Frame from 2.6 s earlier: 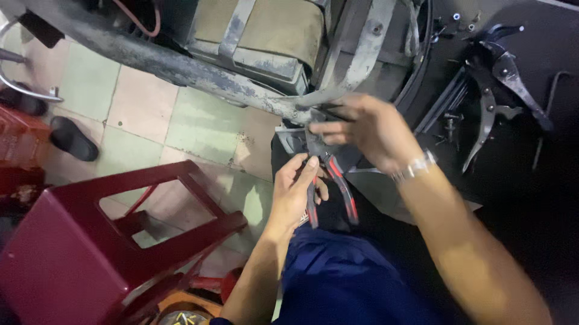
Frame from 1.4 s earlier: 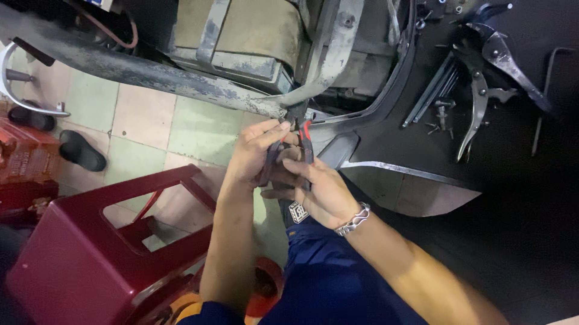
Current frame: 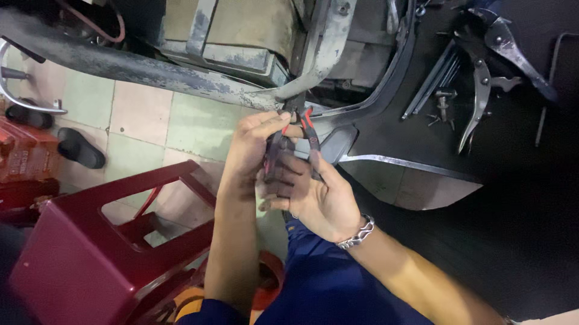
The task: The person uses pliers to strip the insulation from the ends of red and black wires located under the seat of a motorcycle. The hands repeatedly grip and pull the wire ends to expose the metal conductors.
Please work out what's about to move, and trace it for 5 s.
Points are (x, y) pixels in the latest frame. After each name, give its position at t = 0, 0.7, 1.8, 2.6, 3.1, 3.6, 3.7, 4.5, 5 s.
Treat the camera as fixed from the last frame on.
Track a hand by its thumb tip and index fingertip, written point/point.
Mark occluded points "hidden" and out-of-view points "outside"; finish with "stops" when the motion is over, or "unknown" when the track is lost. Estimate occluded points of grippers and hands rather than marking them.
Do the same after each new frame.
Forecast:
red and black handled pliers: (296, 120) (334, 150) (315, 175) (301, 129) (300, 123) (338, 102) (342, 101) (343, 104) (325, 118)
left hand: (286, 113)/(294, 128) (337, 156)/(346, 155) (318, 185)/(326, 189) (292, 126)/(303, 136) (285, 119)/(293, 134) (340, 106)/(360, 103) (342, 105)/(361, 102) (344, 108)/(354, 106) (326, 118)/(341, 114)
right hand: (315, 149)/(264, 158) (371, 93)/(389, 86) (304, 89)/(305, 85) (307, 149)/(314, 171) (296, 149)/(275, 153) (368, 108)/(365, 129) (371, 106)/(364, 129) (370, 111)/(368, 134) (334, 165)/(358, 101)

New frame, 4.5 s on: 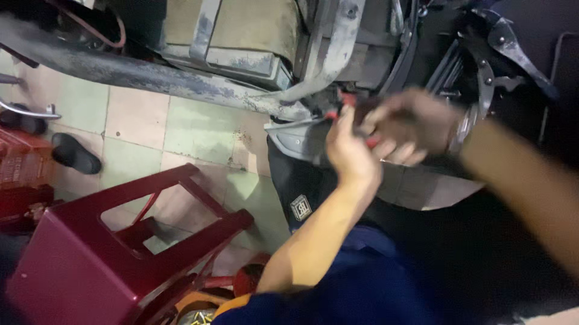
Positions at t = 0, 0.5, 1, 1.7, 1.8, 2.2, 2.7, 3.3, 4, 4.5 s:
red and black handled pliers: (342, 107) (325, 122) (323, 112) (328, 114) (318, 128) (301, 128) (308, 131) (362, 82) (308, 131) (349, 104)
left hand: (343, 112)/(353, 109) (326, 122)/(340, 118) (327, 115)/(342, 108) (328, 127)/(345, 128) (316, 135)/(332, 140) (277, 130)/(285, 147) (294, 137)/(318, 143) (371, 72)/(386, 60) (303, 145)/(316, 150) (367, 92)/(378, 92)
right hand: (371, 115)/(369, 137) (336, 169)/(358, 106) (341, 166)/(356, 111) (339, 164)/(362, 110) (325, 154)/(336, 127) (313, 156)/(284, 169) (313, 170)/(302, 186) (396, 74)/(408, 101) (306, 157)/(301, 171) (381, 121)/(381, 139)

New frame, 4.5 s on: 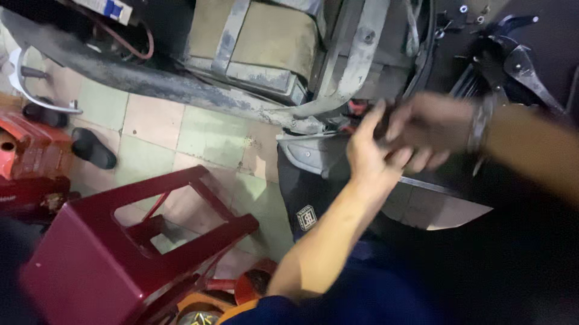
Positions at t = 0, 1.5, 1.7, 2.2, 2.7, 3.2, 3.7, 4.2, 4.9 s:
red and black handled pliers: (358, 117) (362, 111) (328, 140) (313, 146) (372, 115) (349, 151) (331, 190) (320, 185) (321, 179)
left hand: (377, 106)/(388, 106) (358, 97)/(378, 94) (327, 142)/(348, 143) (310, 149)/(320, 163) (375, 114)/(385, 114) (342, 165)/(357, 159) (324, 201)/(342, 202) (315, 196)/(333, 198) (315, 190)/(333, 192)
right hand: (390, 136)/(389, 153) (387, 111)/(388, 141) (338, 160)/(323, 167) (313, 159)/(298, 176) (388, 117)/(399, 146) (352, 197)/(367, 208) (339, 100)/(334, 92) (337, 106)/(334, 93) (324, 101)/(332, 97)

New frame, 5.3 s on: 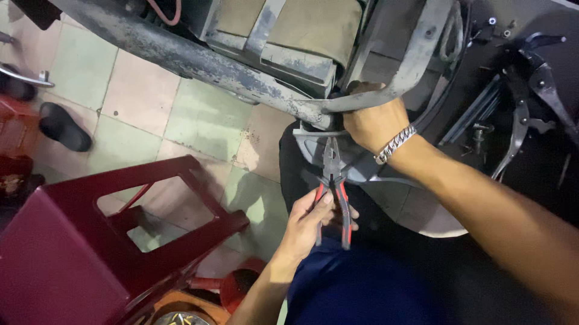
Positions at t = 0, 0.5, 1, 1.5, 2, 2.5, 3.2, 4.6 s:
red and black handled pliers: (332, 183) (339, 188) (331, 153) (326, 139) (326, 135) (330, 136) (343, 143) (353, 140)
left hand: (326, 195)/(343, 197) (333, 202)/(349, 201) (317, 158)/(331, 168) (314, 140)/(324, 154) (316, 138)/(321, 152) (316, 140)/(322, 153) (333, 152)/(351, 157) (357, 151)/(367, 143)
right hand: (348, 110)/(350, 107) (355, 121)/(366, 112) (336, 174)/(334, 190) (325, 160)/(310, 162) (323, 157)/(310, 161) (325, 181)/(292, 165) (351, 184)/(341, 166) (377, 172)/(364, 173)

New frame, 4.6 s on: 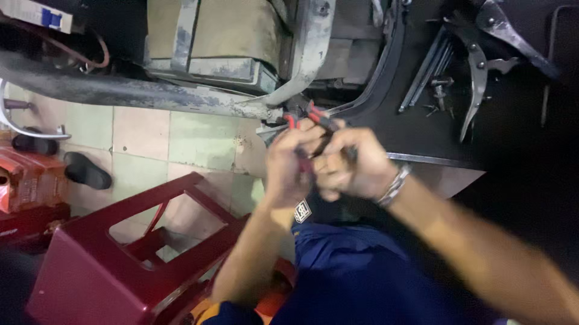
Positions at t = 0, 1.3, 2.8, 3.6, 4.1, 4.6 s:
red and black handled pliers: (303, 118) (293, 120) (329, 91) (341, 187) (333, 184) (328, 182)
left hand: (311, 128)/(323, 118) (278, 137)/(307, 125) (345, 96)/(342, 88) (347, 210)/(363, 193) (338, 210)/(355, 193) (333, 206)/(349, 189)
right hand: (332, 145)/(317, 149) (303, 159)/(284, 143) (364, 93)/(367, 111) (291, 99)/(293, 90) (306, 98)/(297, 87) (322, 82)/(314, 62)

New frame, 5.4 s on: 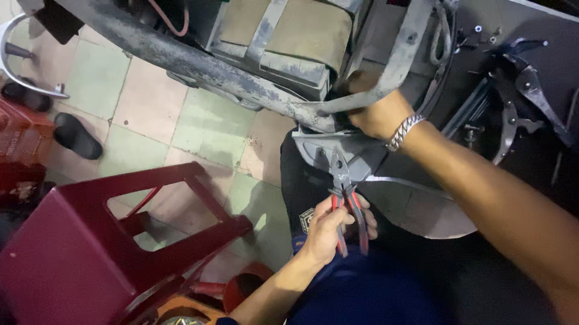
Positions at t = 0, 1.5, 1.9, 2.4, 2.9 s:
right hand: (350, 108)/(349, 96) (351, 113)/(353, 94) (349, 106)/(347, 93) (351, 115)/(337, 99) (402, 111)/(404, 90)

